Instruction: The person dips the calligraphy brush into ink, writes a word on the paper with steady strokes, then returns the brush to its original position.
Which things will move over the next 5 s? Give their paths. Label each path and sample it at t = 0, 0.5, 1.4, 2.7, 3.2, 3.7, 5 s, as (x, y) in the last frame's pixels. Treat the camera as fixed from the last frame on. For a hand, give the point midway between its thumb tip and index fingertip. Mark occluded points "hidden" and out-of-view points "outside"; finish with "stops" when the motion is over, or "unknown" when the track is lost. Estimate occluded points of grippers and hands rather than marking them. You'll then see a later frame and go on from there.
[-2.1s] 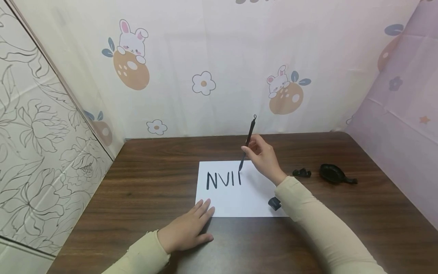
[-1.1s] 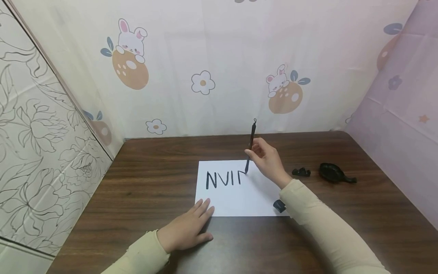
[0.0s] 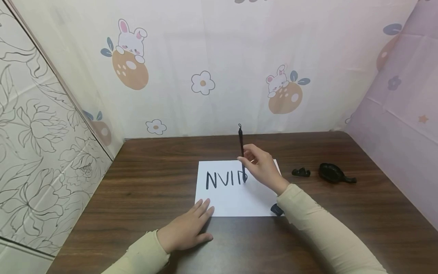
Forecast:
black calligraphy brush: (242, 154) (238, 155) (261, 141) (258, 149) (258, 152) (261, 151) (268, 143)
right hand: (247, 156) (243, 156) (265, 143) (261, 152) (262, 156) (265, 153) (272, 146)

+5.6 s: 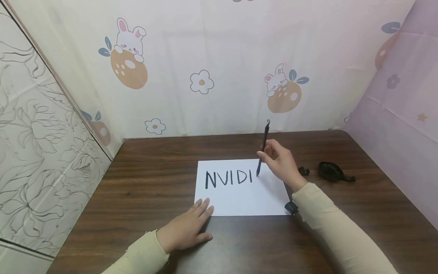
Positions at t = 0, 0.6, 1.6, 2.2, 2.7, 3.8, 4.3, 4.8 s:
black calligraphy brush: (263, 148) (262, 152) (273, 140) (274, 144) (277, 147) (274, 143) stops
right hand: (267, 151) (266, 155) (277, 142) (279, 145) (281, 149) (277, 146) stops

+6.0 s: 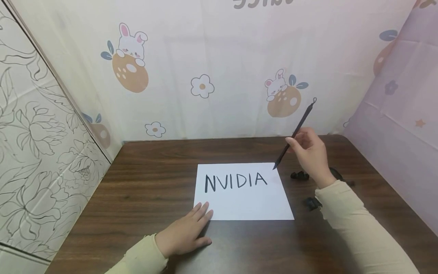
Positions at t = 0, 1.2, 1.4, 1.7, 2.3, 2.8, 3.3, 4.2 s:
black calligraphy brush: (295, 134) (306, 138) (303, 145) (299, 156) (296, 165) (296, 165) (296, 167) (296, 171)
right hand: (298, 136) (312, 131) (309, 137) (305, 147) (303, 155) (302, 157) (302, 159) (302, 162)

